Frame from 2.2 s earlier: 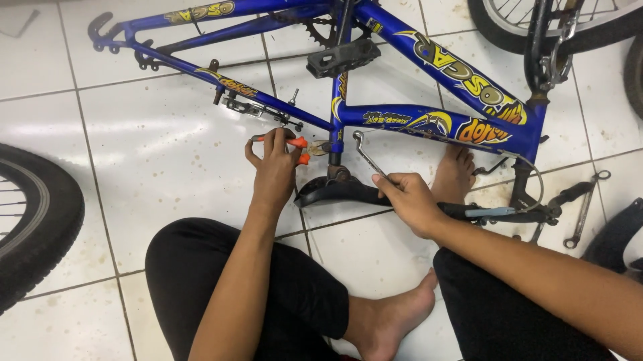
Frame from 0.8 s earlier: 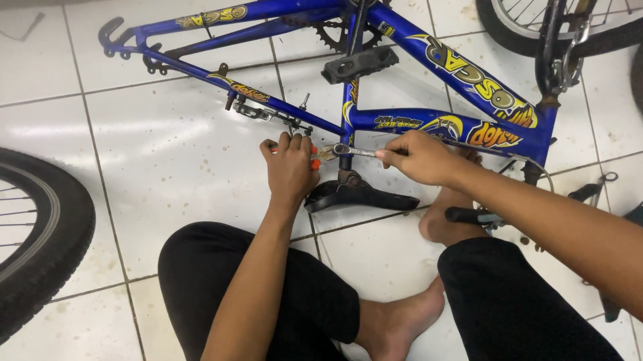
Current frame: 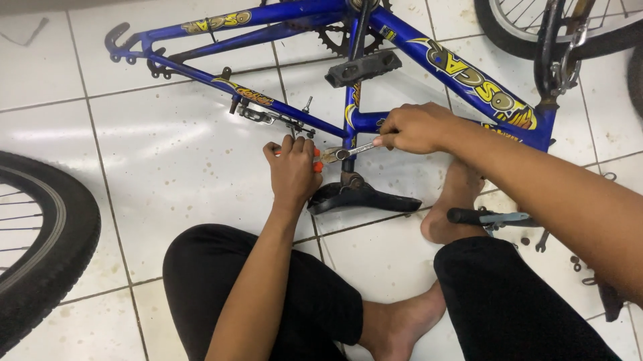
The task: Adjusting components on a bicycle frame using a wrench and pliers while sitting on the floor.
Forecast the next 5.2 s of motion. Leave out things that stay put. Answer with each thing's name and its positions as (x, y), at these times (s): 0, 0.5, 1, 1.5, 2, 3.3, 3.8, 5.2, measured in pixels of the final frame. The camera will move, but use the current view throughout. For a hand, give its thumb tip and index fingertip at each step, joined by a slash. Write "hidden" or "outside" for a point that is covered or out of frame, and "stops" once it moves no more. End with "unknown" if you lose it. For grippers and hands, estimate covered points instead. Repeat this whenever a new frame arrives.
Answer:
silver ring wrench: (378, 143) (379, 146) (380, 143) (379, 144) (385, 138) (385, 138) (391, 121) (398, 162)
orange-handled pliers: (313, 158) (313, 160) (314, 158) (314, 159) (316, 159) (315, 159) (310, 162) (309, 178)
left hand: (306, 167)/(310, 154) (307, 166)/(310, 155) (312, 167)/(310, 155) (313, 166)/(310, 155) (312, 167)/(312, 155) (312, 168)/(310, 155) (296, 177)/(303, 164) (332, 186)/(333, 178)
right hand: (383, 139)/(390, 147) (377, 143)/(399, 149) (375, 145)/(400, 146) (372, 147)/(399, 145) (397, 138)/(425, 127) (391, 144)/(417, 138) (405, 130)/(446, 118) (409, 154)/(433, 144)

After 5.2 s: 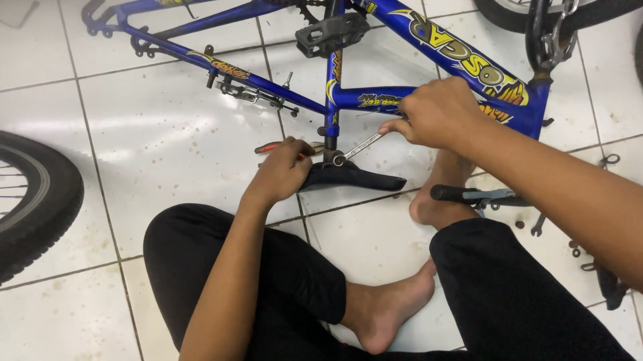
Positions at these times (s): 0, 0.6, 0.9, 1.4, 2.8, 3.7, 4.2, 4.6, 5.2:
silver ring wrench: (378, 137) (359, 125) (356, 123) (357, 121) (376, 130) (377, 143) (366, 137) (377, 151) (392, 142)
left hand: (309, 162)/(313, 155) (326, 165)/(328, 160) (326, 166)/(328, 164) (329, 169)/(328, 165) (324, 189)/(326, 163) (325, 188)/(323, 168) (326, 190)/(324, 171) (326, 189)/(325, 170) (319, 140)/(304, 133)
right hand: (387, 129)/(413, 119) (362, 120)/(390, 90) (356, 123)/(380, 87) (353, 146)/(375, 107) (381, 138)/(391, 149) (381, 144)/(376, 144) (369, 139)/(371, 138) (379, 153)/(377, 156) (391, 150)/(388, 155)

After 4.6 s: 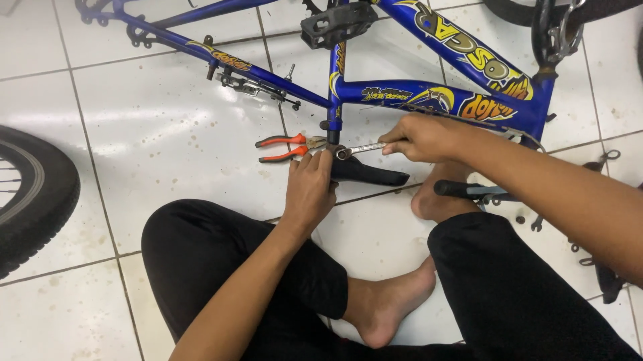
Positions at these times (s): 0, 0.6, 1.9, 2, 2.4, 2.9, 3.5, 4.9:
silver ring wrench: (385, 145) (400, 136) (374, 134) (375, 132) (374, 122) (372, 129) (375, 136) (373, 150)
left hand: (333, 184)/(333, 164) (329, 134)/(311, 126) (298, 143)/(296, 117) (302, 148)/(288, 131) (302, 151)/(289, 130) (298, 147)/(293, 124) (343, 190)/(327, 165) (352, 187)/(329, 166)
right hand: (387, 147)/(384, 150) (399, 145)/(396, 149) (369, 134)/(377, 147) (369, 133)/(379, 145) (373, 127)/(377, 131) (373, 133)/(379, 144) (382, 144)/(398, 163) (374, 158)/(395, 179)

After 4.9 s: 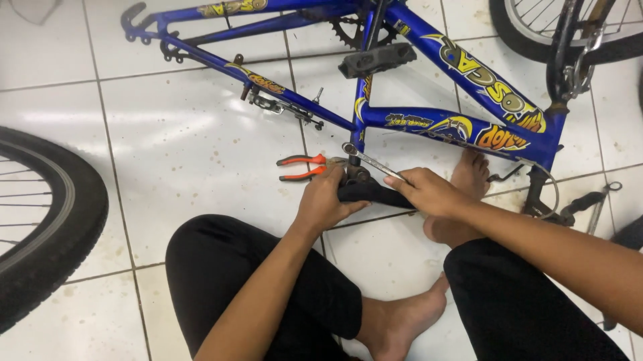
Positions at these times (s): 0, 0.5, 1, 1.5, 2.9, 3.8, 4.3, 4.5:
silver ring wrench: (390, 172) (385, 167) (390, 153) (390, 146) (393, 147) stops
left hand: (369, 207)/(346, 185) (352, 209)/(343, 186) (349, 210)/(339, 178) (355, 166)/(337, 165) (343, 145)/(334, 142) (364, 205)/(391, 141) (372, 199)/(395, 138) (369, 194)/(393, 139)
right hand: (391, 180)/(410, 202) (386, 174)/(391, 179) (391, 150)/(400, 170) (389, 142)/(403, 160) (400, 146)/(402, 149) (411, 135)/(424, 156) (409, 140)/(430, 164) (409, 139)/(425, 163)

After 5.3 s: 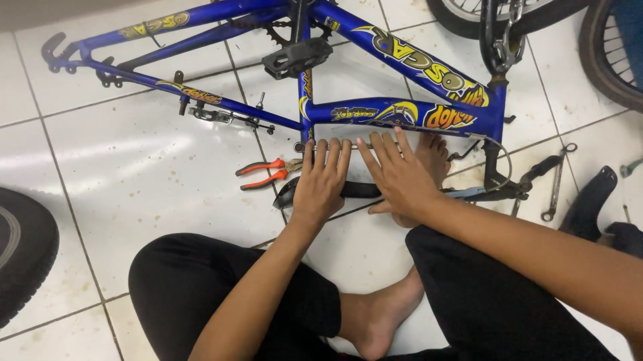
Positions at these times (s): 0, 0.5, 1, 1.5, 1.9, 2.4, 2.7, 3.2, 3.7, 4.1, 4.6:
silver ring wrench: (354, 146) (353, 159) (358, 164) (354, 167) (340, 163) (336, 154) (329, 136) (340, 134) (343, 134) (343, 137) (344, 140)
left hand: (330, 192)/(345, 140) (330, 181)/(345, 152) (344, 177)/(355, 157) (339, 202)/(350, 167) (318, 168)/(323, 155) (310, 150)/(313, 149) (306, 147)/(305, 141) (317, 151)/(317, 144) (319, 151)/(317, 142) (318, 151)/(316, 141) (314, 155)/(316, 145)
right hand: (373, 208)/(359, 139) (374, 196)/(365, 158) (375, 198)/(367, 159) (361, 190)/(362, 166) (350, 170)/(348, 162) (332, 156)/(328, 148) (346, 131)/(345, 126) (359, 124)/(359, 125) (363, 123)/(362, 126) (363, 135)/(364, 134) (349, 201)/(355, 129)

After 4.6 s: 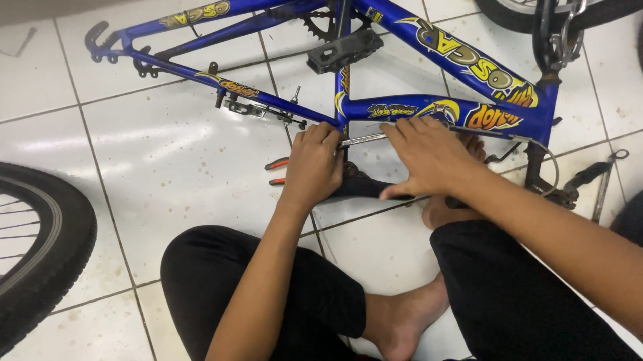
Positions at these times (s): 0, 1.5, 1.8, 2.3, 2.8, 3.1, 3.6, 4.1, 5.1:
silver ring wrench: (374, 137) (389, 148) (389, 152) (386, 163) (371, 142) (369, 134) stops
left hand: (342, 151)/(344, 142) (374, 196)/(388, 143) (375, 196)/(389, 148) (379, 197)/(381, 159) (344, 143)/(350, 138) (335, 149)/(341, 138) (336, 150)/(341, 136) (337, 150)/(335, 140) (334, 148)/(332, 139)
right hand: (378, 200)/(385, 125) (407, 197)/(401, 138) (405, 195)/(403, 147) (391, 190)/(402, 165) (388, 147)/(383, 138) (386, 134)/(389, 130) (383, 131)/(392, 129) (383, 125)/(387, 118) (384, 128)/(387, 121)

